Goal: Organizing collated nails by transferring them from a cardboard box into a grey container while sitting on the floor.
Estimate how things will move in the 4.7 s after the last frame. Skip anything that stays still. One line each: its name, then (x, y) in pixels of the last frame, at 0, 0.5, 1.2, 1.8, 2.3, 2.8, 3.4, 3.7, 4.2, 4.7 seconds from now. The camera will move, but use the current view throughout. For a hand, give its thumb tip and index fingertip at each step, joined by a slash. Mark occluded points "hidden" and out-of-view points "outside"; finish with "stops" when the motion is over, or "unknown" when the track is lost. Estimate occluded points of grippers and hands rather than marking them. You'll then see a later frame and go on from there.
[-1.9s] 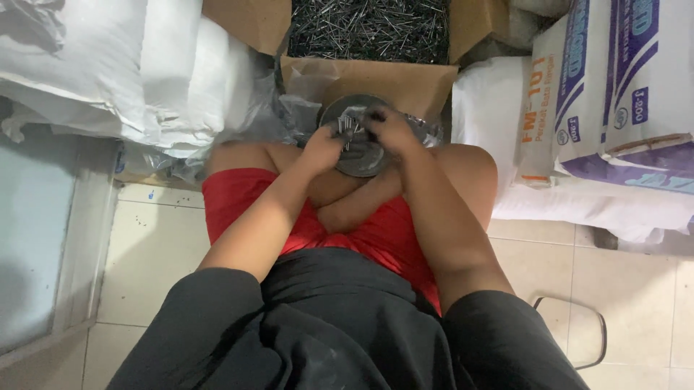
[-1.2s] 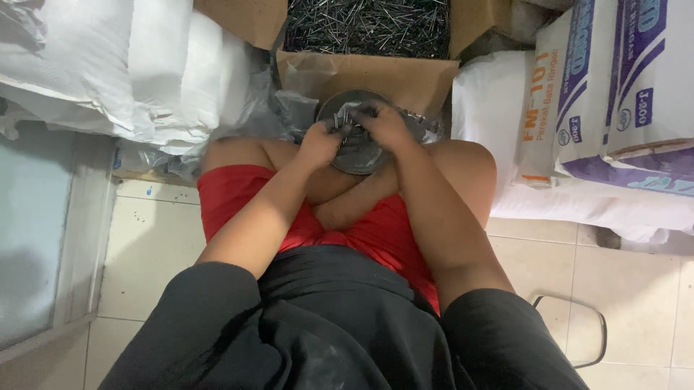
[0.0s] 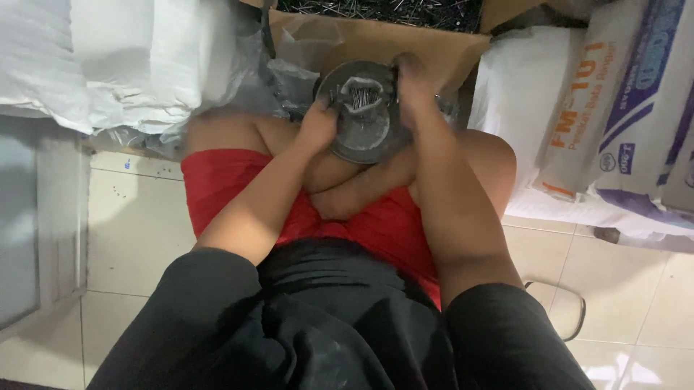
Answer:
small clear plastic bag of nails: (361, 110) (362, 114) (356, 117) (365, 116) (363, 118) (365, 124) (363, 132) (361, 138) (364, 130) (361, 124)
left hand: (336, 106)/(340, 108) (345, 105)/(337, 107) (347, 97)/(343, 106) (346, 100)/(340, 106) (345, 102)/(340, 107) (351, 123)/(354, 128) (340, 122)/(343, 115) (344, 126)/(343, 126) (348, 119)/(345, 116) (356, 130)/(351, 121)
right hand: (404, 62)/(393, 62) (382, 89)/(381, 61) (366, 107)/(379, 87) (389, 104)/(394, 102) (379, 94)/(388, 92) (370, 103)/(376, 89) (372, 112)/(374, 97) (358, 115)/(362, 105) (382, 97)/(381, 89) (375, 93)/(377, 82)

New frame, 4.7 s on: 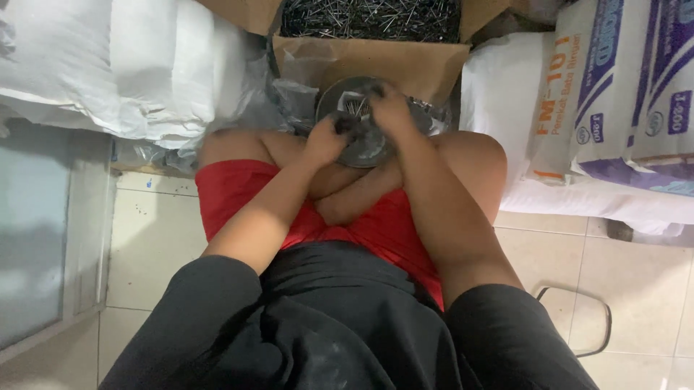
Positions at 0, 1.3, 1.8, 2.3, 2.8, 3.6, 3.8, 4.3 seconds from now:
left hand: (353, 128)/(349, 121) (341, 97)/(333, 93) (339, 100)/(334, 98) (346, 112)/(341, 114) (342, 110)/(338, 98) (335, 112)/(328, 103) (316, 110)/(306, 100) (330, 104)/(321, 92)
right hand: (369, 93)/(372, 86) (356, 95)/(366, 83) (364, 117)/(369, 105) (376, 110)/(379, 105) (374, 100)/(382, 93) (378, 114)/(385, 115) (387, 88)/(394, 83) outside

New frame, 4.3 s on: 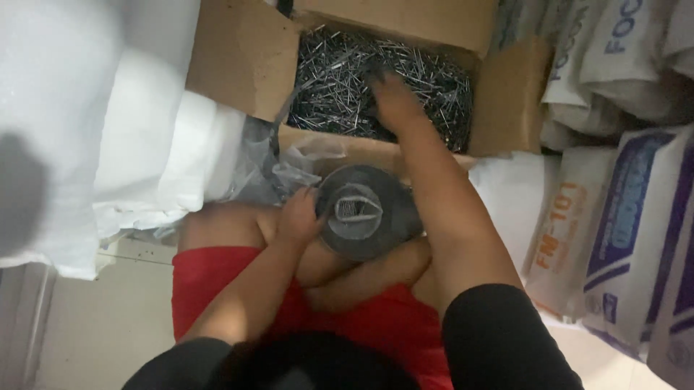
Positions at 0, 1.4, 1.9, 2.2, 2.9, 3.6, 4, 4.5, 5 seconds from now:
handful of metal nails: hidden (419, 104) (399, 172) (371, 197) (366, 187) (364, 192) (345, 219) (351, 204) (347, 215)
left hand: (328, 210)/(319, 192) (333, 216)/(320, 202) (321, 197)/(313, 176) (355, 206)/(351, 187) (339, 193)/(340, 182) (314, 179)/(314, 179) (340, 195)/(353, 198) (331, 186)/(335, 199) (332, 195)/(348, 206)
right hand: (379, 104)/(371, 79) (412, 103)/(418, 99) (387, 162)/(383, 153) (376, 201)/(366, 192) (375, 186)/(372, 179) (365, 199)/(365, 186) (362, 223)/(350, 214) (369, 199)/(359, 186) (363, 220)/(361, 199)

